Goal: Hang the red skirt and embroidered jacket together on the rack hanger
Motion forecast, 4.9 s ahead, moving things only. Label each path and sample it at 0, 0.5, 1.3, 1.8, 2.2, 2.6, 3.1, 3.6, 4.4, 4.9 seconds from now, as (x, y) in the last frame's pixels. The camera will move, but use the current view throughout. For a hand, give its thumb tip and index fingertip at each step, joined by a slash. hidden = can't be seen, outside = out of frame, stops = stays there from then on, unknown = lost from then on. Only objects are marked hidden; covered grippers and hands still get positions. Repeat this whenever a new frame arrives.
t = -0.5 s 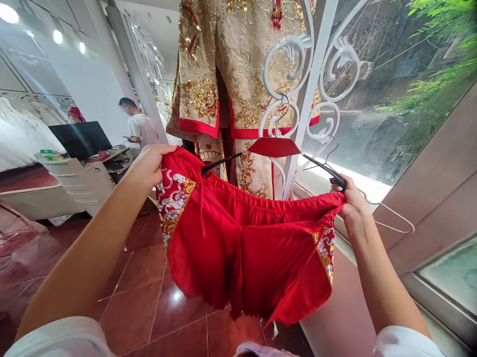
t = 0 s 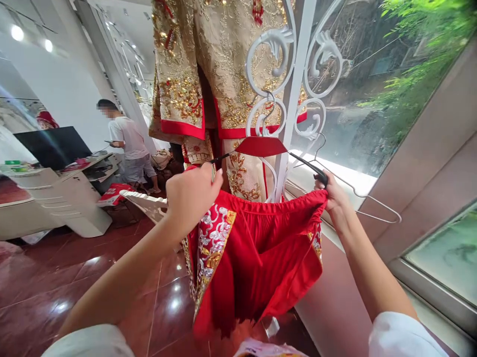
red embroidered pleated skirt: (253, 253) (260, 246) (256, 233) (251, 232) (252, 232) (248, 236) (243, 239) (250, 237) (249, 240) (258, 233)
left hand: (224, 175)/(215, 178) (322, 151)/(307, 159) (320, 151)/(308, 159) (322, 152)/(310, 161) (313, 166)/(305, 162) (308, 160)/(305, 166) (315, 166)/(306, 168) (312, 159)/(305, 161) (206, 183)/(189, 190) (180, 143)/(176, 154)
right hand: (321, 168)/(318, 179) (364, 163)/(338, 173) (348, 146)/(344, 157) (361, 122)/(361, 137) (341, 110)/(348, 127) (350, 153)/(345, 174) (345, 184)/(346, 189) (340, 161)/(354, 172) (231, 164)/(223, 155) (227, 160)/(221, 166)

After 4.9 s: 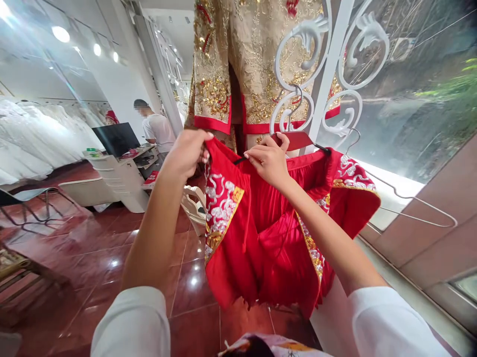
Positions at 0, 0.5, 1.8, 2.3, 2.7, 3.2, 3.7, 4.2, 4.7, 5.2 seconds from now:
red embroidered pleated skirt: (272, 223) (281, 231) (270, 227) (273, 223) (274, 217) (271, 218) (267, 213) (268, 214) (271, 213) (272, 213)
left hand: (209, 135)/(206, 145) (239, 162)/(237, 158) (236, 152)/(238, 151) (238, 137)/(233, 155) (239, 141)/(233, 161) (271, 238)/(265, 227) (262, 220)/(260, 223) (291, 266)/(288, 270) (275, 246)/(275, 249) (273, 248)/(266, 245)
right hand: (249, 153)/(243, 159) (272, 154)/(260, 142) (332, 172)/(324, 160) (337, 149)/(332, 151) (333, 146)/(336, 164) (292, 220)/(297, 227) (290, 233)/(289, 237) (280, 249)/(282, 253) (277, 259)/(284, 264) (280, 260)/(287, 266)

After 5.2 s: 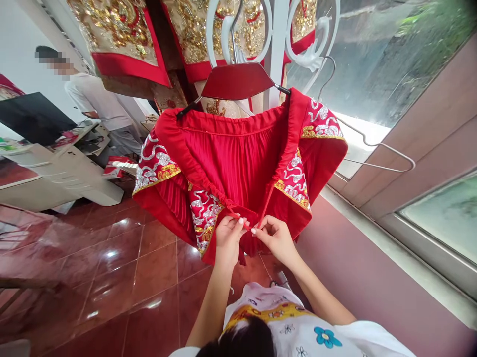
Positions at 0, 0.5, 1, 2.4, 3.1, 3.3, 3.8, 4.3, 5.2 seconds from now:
red embroidered pleated skirt: (240, 183) (244, 185) (245, 192) (252, 197) (249, 196) (251, 198) (249, 200) (250, 197) (250, 192)
left hand: (244, 219)/(238, 217) (238, 225)/(238, 225) (155, 280)/(185, 277) (231, 203)/(219, 212) (250, 174)/(250, 189) (246, 168)/(249, 174) (216, 173)/(220, 173) (255, 145)/(248, 150) (232, 164)/(233, 169)
right hand: (252, 230)/(259, 233) (255, 232)/(261, 234) (258, 232)/(264, 234) (295, 171)/(300, 185) (267, 169)/(271, 176) (274, 167)/(280, 174) (287, 157)/(293, 164) (264, 149)/(255, 152) (281, 149)/(285, 159)

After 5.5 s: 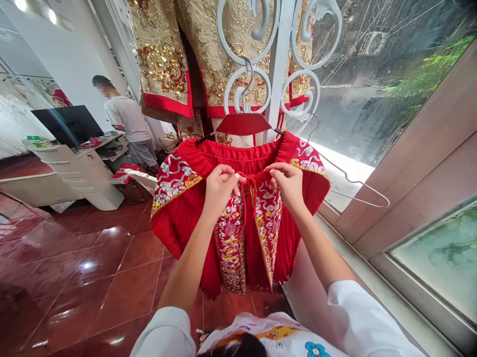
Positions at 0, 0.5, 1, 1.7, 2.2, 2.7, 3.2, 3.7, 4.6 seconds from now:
left hand: (241, 175)/(234, 176) (236, 179)/(230, 178) (229, 181)/(219, 184) (233, 195)/(232, 176) unknown
right hand: (270, 171)/(266, 171) (280, 175)/(272, 170) (286, 179)/(279, 174) (286, 175)/(290, 189) (282, 183)/(284, 198) (286, 166)/(280, 170) (286, 151)/(280, 149) (290, 135)/(286, 136) (303, 139)/(293, 138)

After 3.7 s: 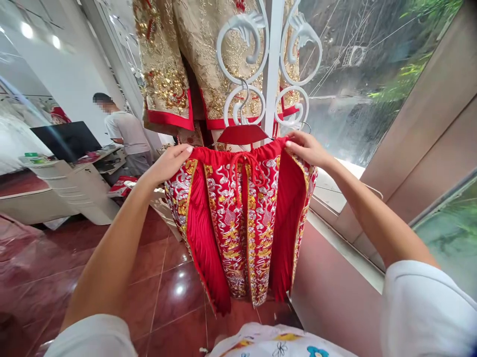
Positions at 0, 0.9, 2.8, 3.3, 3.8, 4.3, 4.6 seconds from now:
red embroidered pleated skirt: (240, 218) (240, 212) (245, 220) (245, 219) (236, 215) (238, 207) (239, 209)
left hand: (194, 150)/(195, 156) (186, 150)/(188, 146) (189, 185)/(173, 167) (197, 158)/(203, 155) (239, 204)/(230, 187) (223, 215)/(216, 204) (225, 218)/(222, 213)
right hand: (285, 142)/(281, 143) (296, 145)/(288, 144) unknown

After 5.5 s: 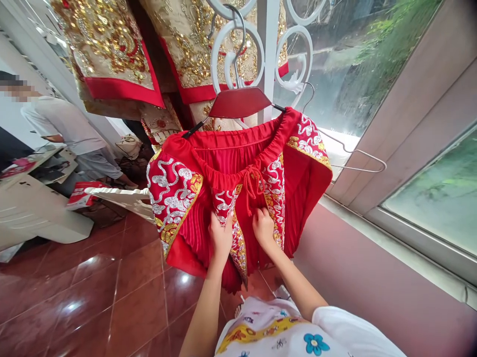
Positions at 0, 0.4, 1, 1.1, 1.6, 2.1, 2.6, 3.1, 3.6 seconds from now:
red embroidered pleated skirt: (238, 198) (239, 198) (237, 196) (237, 196) (237, 194) (237, 201) (240, 204) (240, 206) (235, 209)
left hand: (230, 214)/(222, 209) (229, 215)/(219, 209) (258, 236)/(256, 232) (254, 231)/(255, 229) (252, 227)/(251, 233) (258, 229)/(257, 236) (240, 184)/(237, 183) (231, 161)/(237, 166) (226, 178)/(230, 176)
right hand: (257, 214)/(255, 212) (251, 214)/(249, 216) (256, 226)/(257, 234) (255, 225)/(255, 232) (251, 194)/(251, 198) (252, 193)/(255, 203) (262, 178)/(263, 173) (267, 165)/(266, 177) (274, 160)/(270, 170)

